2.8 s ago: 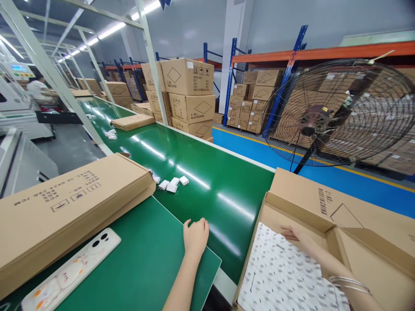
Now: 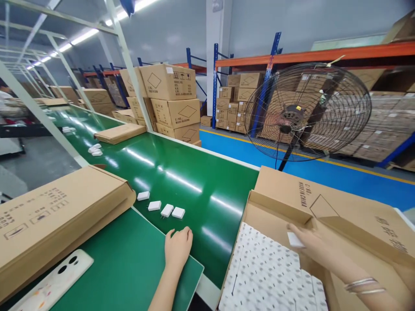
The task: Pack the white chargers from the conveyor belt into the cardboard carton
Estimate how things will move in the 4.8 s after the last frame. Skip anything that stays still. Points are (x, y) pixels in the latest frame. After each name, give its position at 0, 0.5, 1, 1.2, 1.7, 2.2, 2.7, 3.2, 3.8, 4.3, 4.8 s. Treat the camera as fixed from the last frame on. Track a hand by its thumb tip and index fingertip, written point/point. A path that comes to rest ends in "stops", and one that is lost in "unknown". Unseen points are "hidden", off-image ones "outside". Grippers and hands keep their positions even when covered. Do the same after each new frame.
bunch of white chargers: (162, 208) (162, 208) (162, 208) (173, 214) (163, 209) (165, 215) (195, 224) (196, 235) (198, 239) (230, 259) (233, 263)
left hand: (189, 230)/(192, 235) (188, 233)/(191, 237) (174, 221)/(177, 210) (167, 219)/(174, 207) (162, 220)/(169, 209) (170, 227)/(173, 214) (182, 226)/(186, 221) (182, 235)/(186, 219) (177, 233)/(184, 231) stops

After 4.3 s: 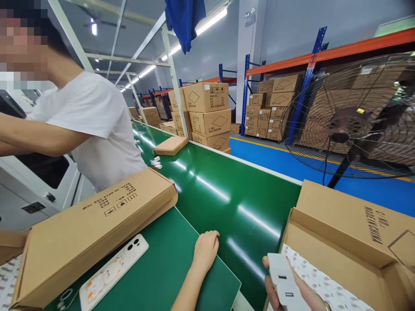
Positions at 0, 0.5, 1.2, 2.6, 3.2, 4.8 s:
bunch of white chargers: (284, 281) (289, 290) (294, 245) hidden hidden hidden
right hand: (278, 256)/(264, 271) (277, 260)/(263, 268) (296, 241)/(292, 235) (291, 247)/(288, 236) (290, 253)/(288, 235) (289, 254)/(288, 236)

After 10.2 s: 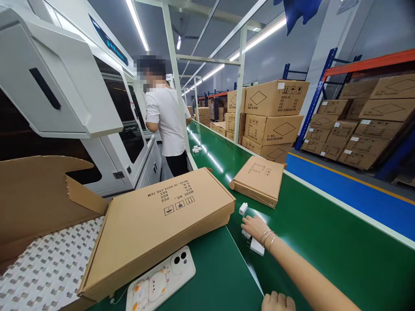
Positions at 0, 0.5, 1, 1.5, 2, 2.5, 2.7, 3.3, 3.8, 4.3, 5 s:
bunch of white chargers: (250, 233) (258, 243) (294, 281) (314, 306) outside outside outside outside hidden hidden hidden
right hand: (244, 229)/(245, 226) (249, 243)/(252, 243) (288, 274)/(286, 264) (293, 290)/(284, 267) (302, 288)/(298, 284) outside outside outside outside unknown

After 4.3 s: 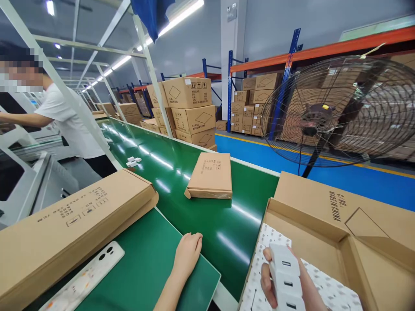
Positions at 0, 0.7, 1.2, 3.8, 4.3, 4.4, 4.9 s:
bunch of white chargers: (285, 276) (308, 267) (326, 241) hidden hidden hidden hidden
flat cardboard box: (211, 175) (211, 175) (211, 184) hidden (103, 191) stops
left hand: (202, 239)/(205, 240) (187, 198)/(190, 198) (190, 188)/(192, 191) unknown
right hand: (285, 246)/(268, 262) (307, 243)/(291, 255) (335, 228)/(322, 228) unknown

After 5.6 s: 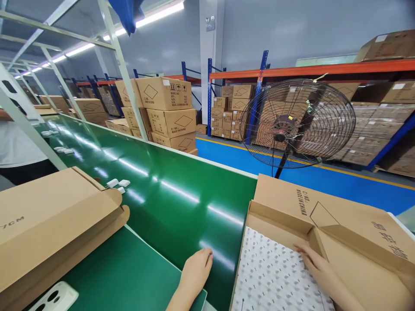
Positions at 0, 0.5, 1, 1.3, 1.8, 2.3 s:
right hand: (301, 253)/(294, 245) (305, 269)/(300, 266) (301, 271)/(297, 266) (300, 270)/(296, 267) (287, 263)/(283, 260) (291, 263)/(288, 260)

